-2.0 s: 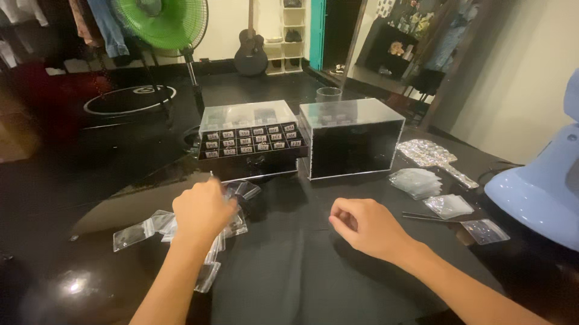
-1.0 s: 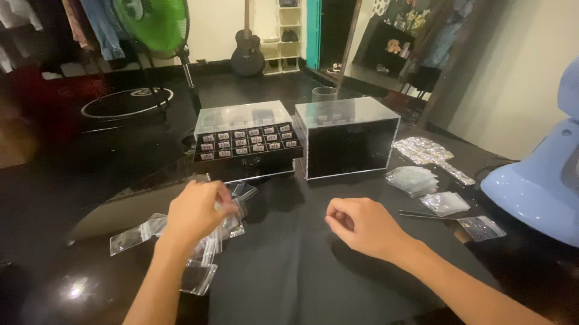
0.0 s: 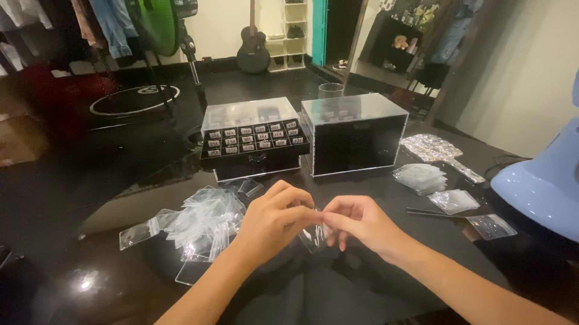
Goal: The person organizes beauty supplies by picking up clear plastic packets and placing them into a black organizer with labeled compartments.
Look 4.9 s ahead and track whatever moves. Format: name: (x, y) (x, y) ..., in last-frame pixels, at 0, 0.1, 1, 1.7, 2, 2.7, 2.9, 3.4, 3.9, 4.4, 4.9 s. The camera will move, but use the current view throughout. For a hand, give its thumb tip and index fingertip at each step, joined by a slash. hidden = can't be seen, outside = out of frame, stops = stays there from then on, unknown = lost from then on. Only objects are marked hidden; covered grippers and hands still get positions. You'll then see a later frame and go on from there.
small clear zip bag: (313, 235) (313, 238) (305, 213) (304, 216) (302, 218) (302, 217) (305, 219) (314, 218) (317, 226) stops
left hand: (316, 218)/(318, 218) (315, 216)/(315, 220) (318, 223)/(312, 207) (316, 223)/(309, 211) (315, 225)/(309, 212) (321, 225)/(310, 215) (326, 229)/(314, 218) (323, 223)/(306, 213) (316, 210)/(314, 217) (319, 214)/(313, 226) (314, 217)/(311, 225)
right hand: (322, 216)/(318, 223) (320, 219)/(318, 226) (326, 200)/(323, 204) (267, 144)/(263, 147) (265, 145)/(265, 149) (318, 210)/(320, 215) (318, 214)/(320, 220) (315, 218)/(324, 210) (323, 211)/(322, 216) (321, 215)/(324, 222) (320, 215)/(324, 221)

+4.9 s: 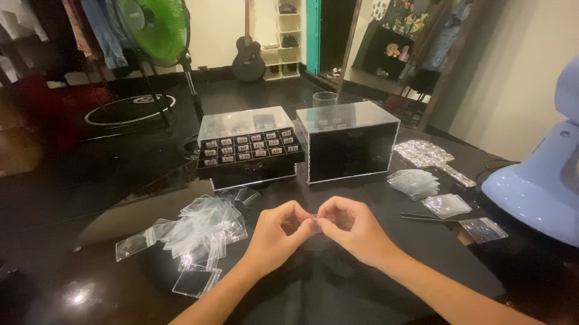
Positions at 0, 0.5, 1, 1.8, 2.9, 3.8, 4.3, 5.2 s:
small clear zip bag: (316, 231) (320, 225) (317, 231) (320, 232) (315, 234) (313, 230) (315, 228) (326, 207)
left hand: (312, 223)/(308, 230) (314, 219)/(318, 224) (309, 217)/(310, 220) (316, 219)/(316, 217) (314, 213)/(315, 218) (314, 211)/(316, 216) (314, 210)/(319, 210) (311, 216)/(315, 211)
right hand: (318, 220)/(321, 226) (320, 219)/(322, 225) (321, 213)/(324, 220) (326, 213)/(325, 217) (324, 215)/(322, 220) (323, 217)/(318, 215) (326, 213)/(324, 215) (339, 199)/(336, 200)

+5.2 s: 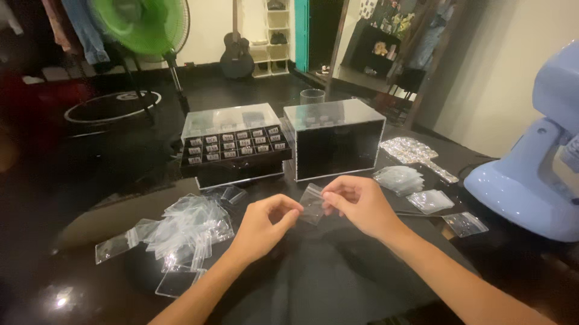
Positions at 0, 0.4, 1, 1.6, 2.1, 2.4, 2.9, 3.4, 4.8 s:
small clear zip bag: (312, 204) (344, 172) (397, 174) stops
small clear zip bag: hidden hidden hidden hidden (212, 196) (289, 210) (302, 217) (304, 218) (298, 221)
left hand: (298, 213)/(302, 208) (290, 214)/(296, 200) (290, 209)/(292, 209) (214, 212)/(208, 207) (210, 198)/(212, 190) (286, 199)/(296, 193) (293, 205)/(299, 202) (298, 213)/(300, 204) (310, 236)/(302, 209)
right hand: (326, 196)/(322, 196) (359, 167)/(357, 162) (410, 169)/(407, 166) (342, 191)/(340, 189) (329, 199)/(328, 199) (308, 217)/(305, 204) (315, 207)/(319, 200) (308, 216)/(304, 218) (306, 219)/(310, 222)

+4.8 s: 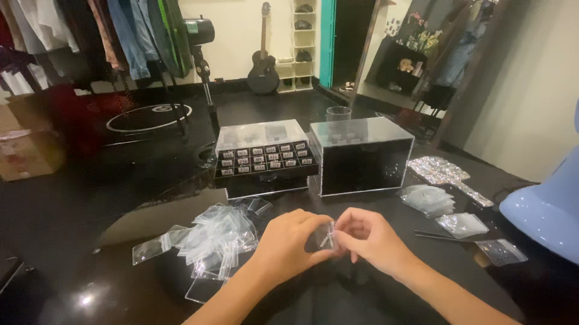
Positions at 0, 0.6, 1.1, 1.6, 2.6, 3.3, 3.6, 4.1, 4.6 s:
small clear zip bag: (326, 237) (316, 230) (312, 234) (312, 235) (316, 231) (324, 249) (328, 253) stops
left hand: (337, 253)/(329, 224) (328, 241)/(321, 229) (324, 243)/(317, 228) (323, 243)/(317, 230) (331, 241)/(320, 226) (323, 230)/(314, 242) (326, 234)/(319, 247) stops
right hand: (333, 235)/(337, 238) (312, 174)/(310, 175) (277, 165)/(275, 166) (274, 163)/(278, 169) (332, 224)/(322, 226) (331, 231)/(332, 238) stops

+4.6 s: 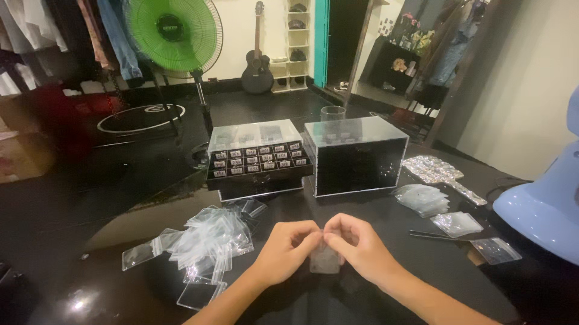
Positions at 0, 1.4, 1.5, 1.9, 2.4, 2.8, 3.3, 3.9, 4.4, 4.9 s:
small clear zip bag: (325, 255) (324, 255) (325, 254) (322, 254) (320, 251) (317, 247) (332, 230) (425, 183) (422, 189) (418, 199)
left hand: (319, 235)/(316, 252) (324, 235)/(321, 252) (325, 234)/(323, 254) (318, 234)/(320, 253) (320, 232)/(318, 243) (315, 228)/(313, 244) (321, 230)/(323, 235) (311, 239)/(318, 238) (253, 215)/(254, 215) (220, 221)/(228, 224)
right hand: (324, 234)/(325, 242) (329, 234)/(329, 243) (327, 233)/(330, 243) (326, 234)/(326, 241) (327, 231)/(328, 235) (330, 232)/(332, 236) (336, 220)/(341, 228) (429, 186)/(434, 181) (414, 183)/(409, 171) (376, 197)/(371, 192)

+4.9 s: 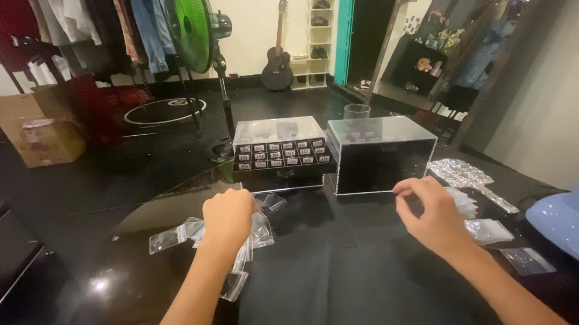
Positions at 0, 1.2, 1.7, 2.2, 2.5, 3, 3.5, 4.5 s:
small clear zip bag: (256, 208) (340, 221) (345, 227) (345, 231) (345, 231) (345, 235) (342, 238) (328, 233)
left hand: (241, 213)/(248, 217) (332, 220)/(335, 210) (342, 228)/(340, 228) (345, 225)/(345, 237) (345, 227)/(347, 235) (348, 236)/(340, 232) (351, 241)/(352, 227) (339, 242)/(337, 223)
right hand: (400, 199)/(396, 194) (356, 221)/(354, 228) (348, 231)/(352, 239) (352, 228)/(361, 225) (345, 236)/(350, 239) (347, 238)/(353, 244) (345, 232)/(356, 240) (291, 155)/(289, 157)

